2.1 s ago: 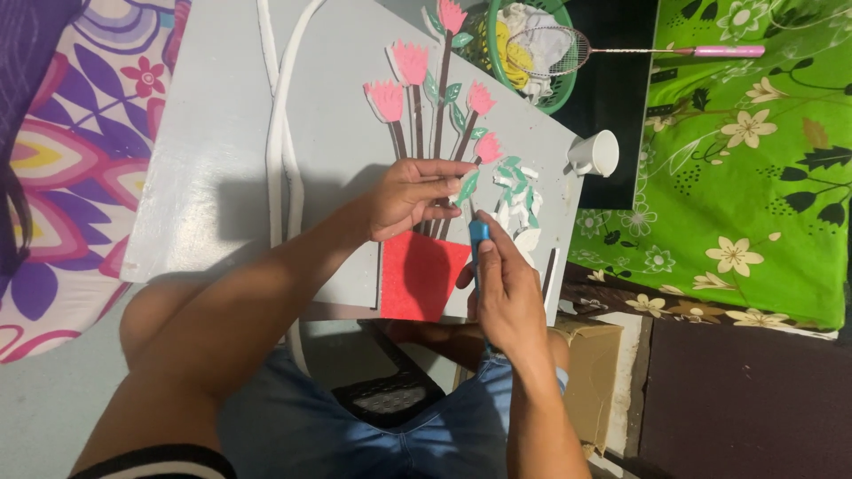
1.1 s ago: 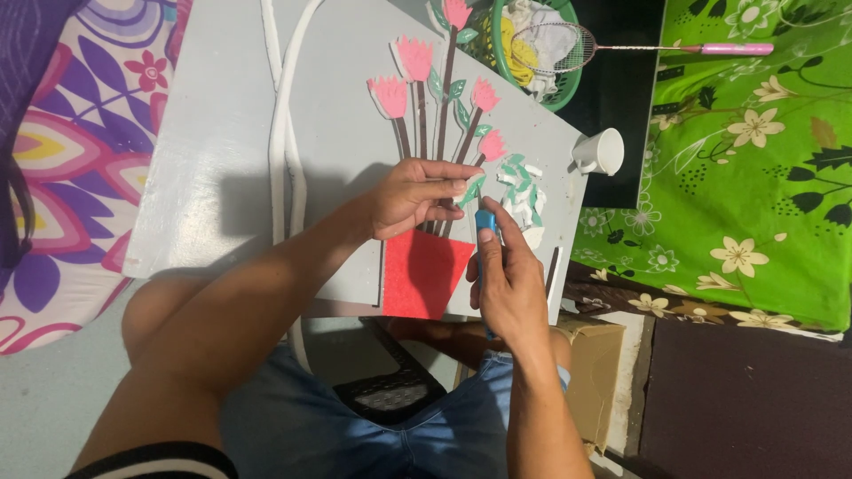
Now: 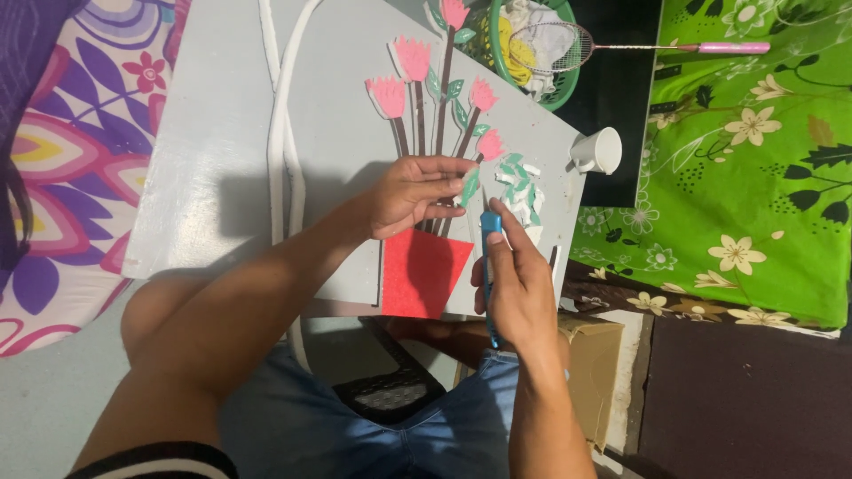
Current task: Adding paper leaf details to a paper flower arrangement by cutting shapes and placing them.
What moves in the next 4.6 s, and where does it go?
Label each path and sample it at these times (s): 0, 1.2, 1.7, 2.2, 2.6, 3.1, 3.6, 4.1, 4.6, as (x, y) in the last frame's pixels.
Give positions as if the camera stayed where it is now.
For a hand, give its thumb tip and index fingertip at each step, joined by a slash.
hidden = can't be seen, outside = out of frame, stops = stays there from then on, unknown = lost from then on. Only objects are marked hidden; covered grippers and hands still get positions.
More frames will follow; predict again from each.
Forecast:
blue utility knife: (490, 270) (473, 262) (472, 261) (472, 265) (472, 268) (481, 269) (472, 265) (471, 267) (479, 270)
right hand: (499, 237)/(491, 209) (483, 235)/(477, 199) (482, 232)/(476, 198) (487, 233)/(473, 206) (489, 232)/(477, 207) (496, 239)/(483, 207) (491, 233)/(479, 201) (489, 236)/(477, 209) (492, 239)/(480, 209)

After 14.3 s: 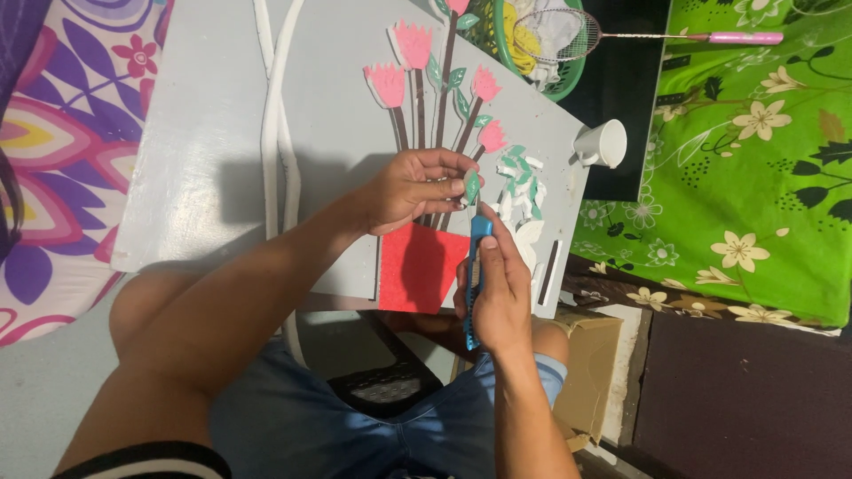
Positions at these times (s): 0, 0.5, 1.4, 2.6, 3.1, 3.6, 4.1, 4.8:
blue utility knife: (474, 273) (470, 278) (481, 283) (475, 245) (477, 249) (514, 278) (495, 236) (501, 247)
green paper leaf: (471, 186) (470, 189) (469, 186) (472, 188) (470, 189) (463, 179) (472, 222) (478, 221)
left hand: (460, 184)/(473, 169) (459, 186)/(471, 171) (459, 181)/(474, 165) (460, 186)/(478, 170) (460, 185)/(477, 167) (452, 176)/(466, 154) (461, 209)/(465, 203) (451, 201)/(453, 202)
right hand: (494, 243)/(480, 207) (487, 246)/(469, 212) (498, 251)/(481, 217) (481, 243)/(472, 213) (485, 255)/(471, 226) (497, 278)/(497, 261) (467, 220)/(486, 209) (486, 222)/(500, 215)

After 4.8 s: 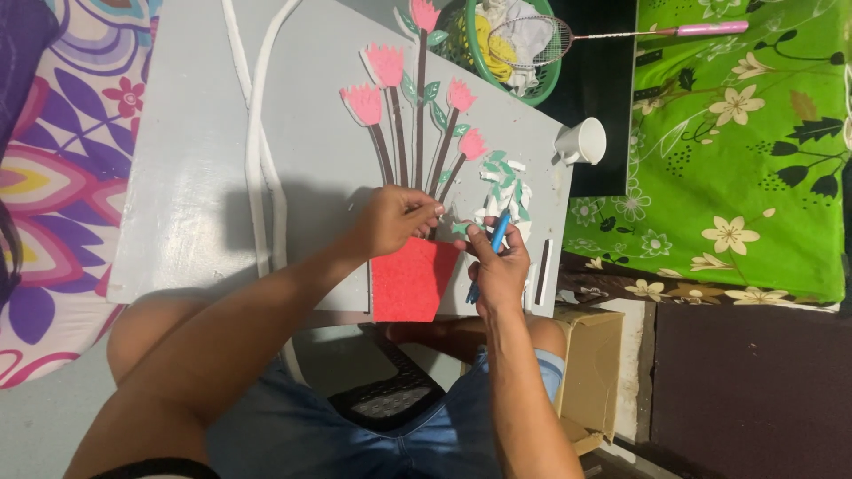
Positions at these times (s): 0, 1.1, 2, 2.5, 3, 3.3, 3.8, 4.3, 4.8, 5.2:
blue utility knife: (490, 253) (537, 346) (537, 333) (524, 328) (531, 211) (489, 164) (492, 179) (469, 208) (484, 198) (443, 238)
green paper leaf: (462, 229) (368, 162) (349, 165) stops
green paper leaf: hidden hidden hidden hidden hidden hidden hidden (437, 206) (430, 192) (428, 183)
left hand: (437, 211)/(440, 212) (351, 170)/(351, 169) (415, 238)/(403, 231) unknown
right hand: (473, 229)/(487, 222) (532, 323)/(526, 311) (549, 309)/(535, 297) (536, 305)/(523, 294) (509, 221)/(514, 214) (481, 185)/(487, 169) (480, 190)/(491, 175) (436, 214)/(443, 193) (456, 200)/(464, 179) (451, 249)/(450, 219)

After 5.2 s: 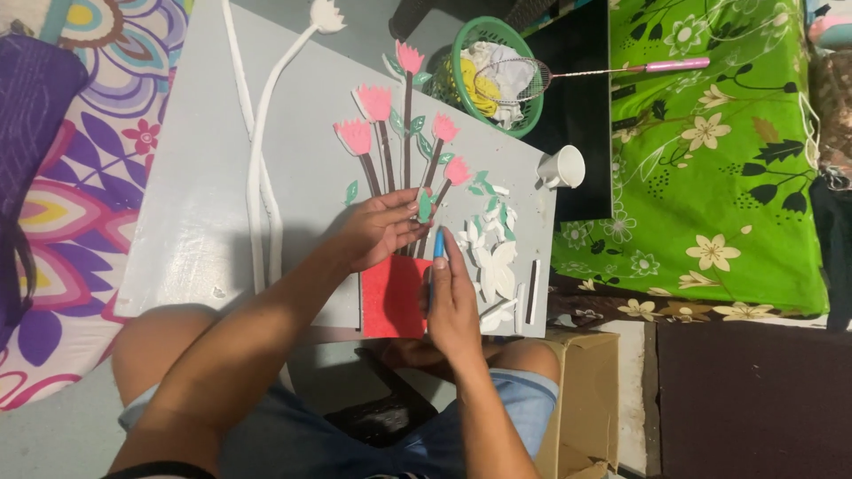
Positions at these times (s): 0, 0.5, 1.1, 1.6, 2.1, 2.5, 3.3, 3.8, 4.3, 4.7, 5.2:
blue utility knife: (438, 253) (431, 248) (431, 247) (430, 251) (457, 290) (522, 272) (521, 271) (519, 272) (549, 278) (505, 243) (461, 254)
green paper leaf: (425, 205) (427, 210) (426, 211) (427, 211) (413, 206) (406, 215) (418, 227) (411, 233) hidden hidden hidden
small dark gray square piece: hidden hidden hidden hidden hidden hidden hidden hidden (530, 277) (473, 239) (423, 216)
left hand: (415, 206)/(427, 191) (415, 208)/(429, 196) (415, 209)/(430, 196) (417, 210)/(429, 195) (408, 209)/(413, 196) (402, 214)/(408, 200) (412, 231)/(416, 219) (405, 233)/(403, 229) (418, 233)/(420, 228) (439, 250)/(443, 239) (421, 214)/(423, 217)
right hand: (445, 261)/(444, 236) (432, 256)/(434, 229) (433, 256)/(431, 231) (434, 260)/(431, 237) (438, 285)/(455, 265) (516, 288)/(519, 273) (505, 280)/(515, 272) (502, 283)/(514, 275) (528, 284)/(544, 276) (463, 251)/(492, 232) (462, 229)/(452, 222)

